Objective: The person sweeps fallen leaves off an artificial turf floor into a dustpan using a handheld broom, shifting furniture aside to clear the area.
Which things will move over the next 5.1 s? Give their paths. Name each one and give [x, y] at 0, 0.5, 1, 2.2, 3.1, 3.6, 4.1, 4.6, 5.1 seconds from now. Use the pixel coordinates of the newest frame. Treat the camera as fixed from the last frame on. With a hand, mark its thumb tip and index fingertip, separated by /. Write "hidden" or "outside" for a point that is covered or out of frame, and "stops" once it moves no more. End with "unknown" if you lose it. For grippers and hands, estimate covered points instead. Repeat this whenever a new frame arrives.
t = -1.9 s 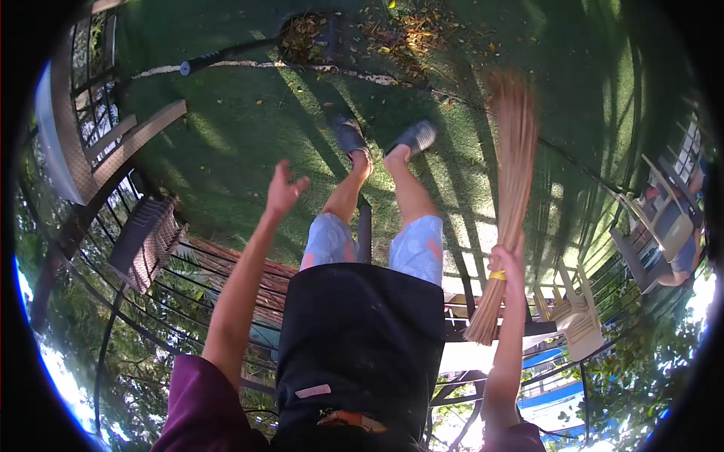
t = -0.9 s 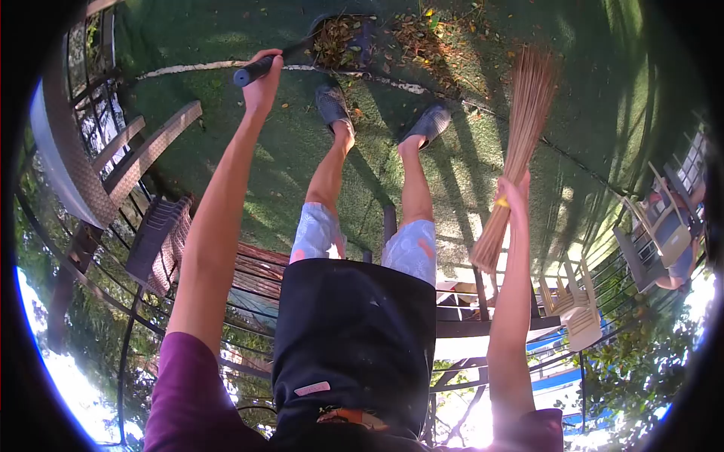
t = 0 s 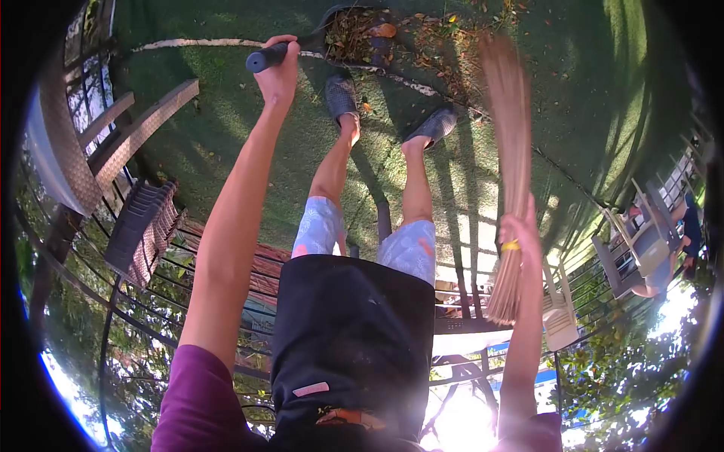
brown stick broom: [515, 179] [375, 137] [509, 158] [472, 61] [416, 89] [432, 59] [388, 115] [351, 127] outside
dark long-handled dustpan: [346, 36] [331, 37] [327, 37] [272, 59] [261, 64] [259, 66] [259, 65] [252, 68] [242, 98]
left hand: [296, 45]/[296, 41] [294, 53]/[293, 49] [266, 57]/[266, 52] [216, 97]/[215, 94] [209, 92]/[209, 89] [212, 93]/[212, 90] [213, 94]/[213, 92] [213, 98]/[211, 97] [204, 166]/[201, 163]
right hand: [502, 219]/[527, 190] [371, 163]/[387, 137] [501, 215]/[526, 176] [461, 97]/[476, 65] [419, 120]/[428, 87] [434, 113]/[445, 67] [412, 182]/[421, 126] [371, 163]/[373, 121] [381, 26]/outside

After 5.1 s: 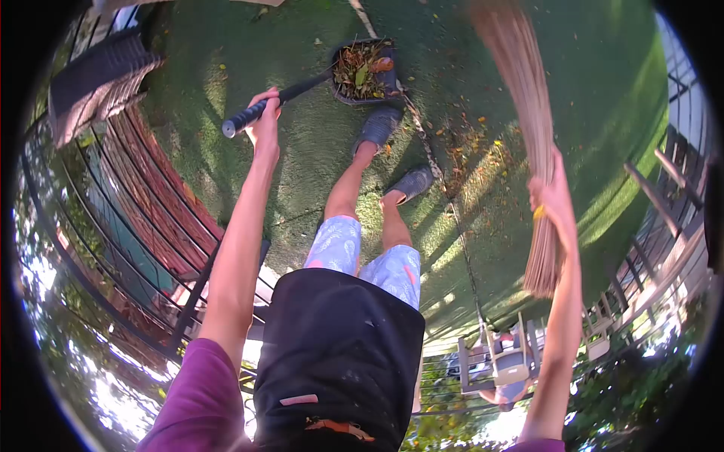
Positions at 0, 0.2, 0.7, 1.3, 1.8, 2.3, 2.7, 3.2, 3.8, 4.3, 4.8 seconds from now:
brown stick broom: [540, 141] [521, 76] [432, 198] [371, 211] [401, 231] [371, 254] [349, 244] [388, 222] [369, 263] [404, 232] [360, 269]
dark long-handled dustpan: [353, 73] [317, 89] [283, 158] [281, 188] [273, 192] [270, 196] [274, 203] stops
left hand: [276, 98]/[276, 93] [242, 137]/[241, 130] [234, 218]/[231, 215] [253, 220]/[251, 217] [249, 220]/[248, 218] [252, 227]/[250, 225] [258, 229]/[257, 227] [252, 232]/[250, 229] [257, 230]/[255, 228] [255, 236]/[253, 234] [252, 236]/[250, 234]
right hand: [532, 184]/[549, 147] [509, 98]/[523, 72] [447, 238]/[452, 196] [381, 230]/[382, 199] [392, 260]/[405, 230] [377, 293]/[384, 261] [354, 267]/[359, 236] [398, 255]/[399, 218] [387, 304]/[388, 269] [398, 250]/[409, 230] [371, 305]/[376, 273]

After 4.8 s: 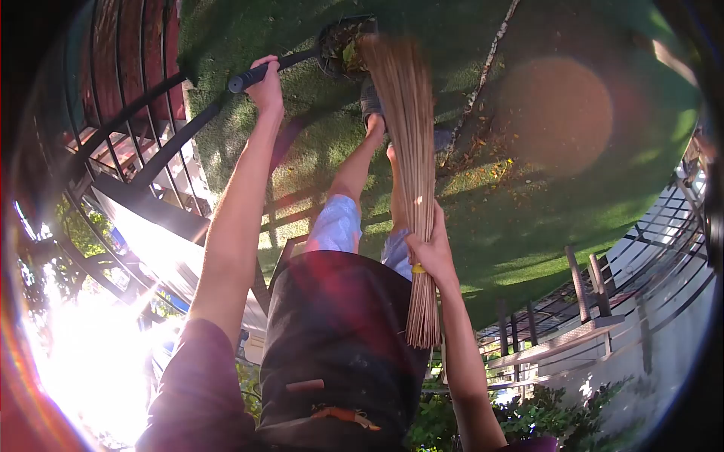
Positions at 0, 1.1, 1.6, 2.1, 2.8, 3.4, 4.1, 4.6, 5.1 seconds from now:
brown stick broom: [419, 183] [367, 164] [466, 235] [432, 291] [476, 232] [511, 187] [558, 168] [513, 207] [549, 168]
dark long-handled dustpan: [339, 49] [333, 51] [362, 51] [495, 90] [575, 139] [568, 166] [574, 163] [575, 163] [566, 159]
left hand: [275, 62]/[275, 58] [277, 66]/[279, 62] [269, 60]/[271, 53] [438, 29]/[445, 27] [617, 96]/[617, 95] [610, 145]/[611, 145] [603, 150]/[604, 152] stops
right hand: [412, 234]/[431, 199] [358, 190]/[377, 165] [445, 272]/[462, 251] [422, 293]/[422, 291] [481, 232]/[469, 224] [518, 185]/[504, 185] [568, 166]/[551, 167] [526, 199]/[510, 199] [558, 167]/[538, 168]

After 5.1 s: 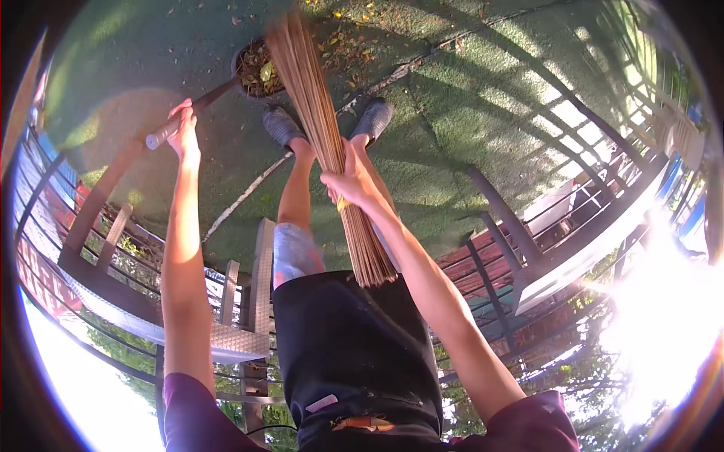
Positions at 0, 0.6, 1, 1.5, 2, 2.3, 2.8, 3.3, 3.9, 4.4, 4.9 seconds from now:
brown stick broom: [328, 147] [489, 92] [538, 112] [543, 79] [526, 55] [530, 46] [547, 87] [547, 67] [527, 70] [532, 82] [397, 107]
dark long-handled dustpan: [258, 69] [251, 60] [238, 60] [210, 79] [210, 80] [209, 75] [218, 72] [217, 73] [217, 73] [230, 64] [243, 59]
right hand: [325, 176]/[342, 139] [481, 141]/[494, 116] [521, 195]/[540, 165] [542, 180]/[555, 146] [532, 133]/[531, 125] [540, 129]/[541, 115] [545, 154]/[544, 149] [548, 152]/[552, 132] [531, 160]/[554, 116] [538, 140]/[541, 123] [395, 121]/[406, 102]

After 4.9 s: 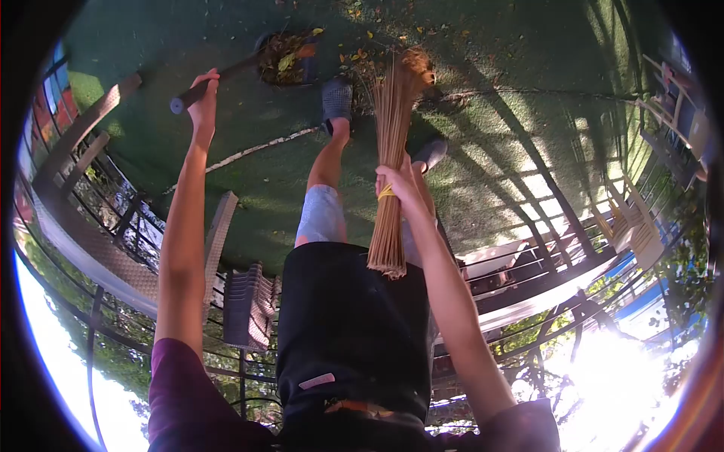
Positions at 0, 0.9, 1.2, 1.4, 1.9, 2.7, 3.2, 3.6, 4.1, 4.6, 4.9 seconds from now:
brown stick broom: [390, 158] [378, 240] [364, 260] [298, 199] [316, 235] [310, 185] [317, 210] [244, 167] [364, 195] [289, 143] [323, 164]
dark long-handled dustpan: [278, 59] [286, 84] [285, 91] [280, 93] [248, 88] [231, 93] [227, 92] [219, 90] [203, 81] [199, 78] [201, 75]
left hand: [215, 79]/[217, 76] [216, 76]/[217, 75] [218, 81]/[220, 79] [219, 81]/[221, 80] [204, 85]/[206, 84] [189, 88]/[190, 88] [178, 90]/[177, 88] [180, 90]/[180, 90] [145, 100]/[143, 98] [144, 91]/[145, 89] [144, 89]/[144, 88]
right hand: [385, 171]/[399, 155] [359, 267]/[379, 249] [357, 256]/[360, 252] [289, 202]/[289, 198] [300, 233]/[302, 237] [292, 196]/[301, 189] [294, 240]/[322, 222] [239, 197]/[258, 175] [340, 216]/[368, 203] [285, 171]/[299, 158] [309, 216]/[338, 198]

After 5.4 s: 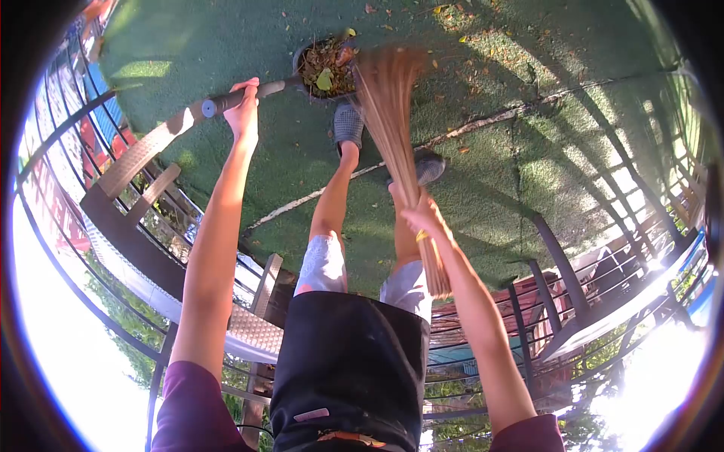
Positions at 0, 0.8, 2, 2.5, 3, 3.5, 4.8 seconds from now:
brown stick broom: [400, 167] [396, 185] [546, 169] [454, 127] [555, 81] [400, 166] [440, 134]
dark long-handled dustpan: [321, 69] [316, 74] [309, 71] [325, 67] [316, 71] [303, 76] [286, 95]
left hand: [253, 83]/[254, 83] [250, 88]/[250, 87] [239, 106]/[238, 105] [253, 100]/[254, 98] [248, 99]/[251, 98] [254, 107]/[254, 103] [234, 138]/[234, 136]
right hand: [408, 208]/[419, 188] [397, 237]/[419, 209] [529, 219]/[553, 199] [465, 166]/[472, 147] [548, 120]/[563, 100] [416, 206]/[423, 179] [472, 191]/[476, 154]

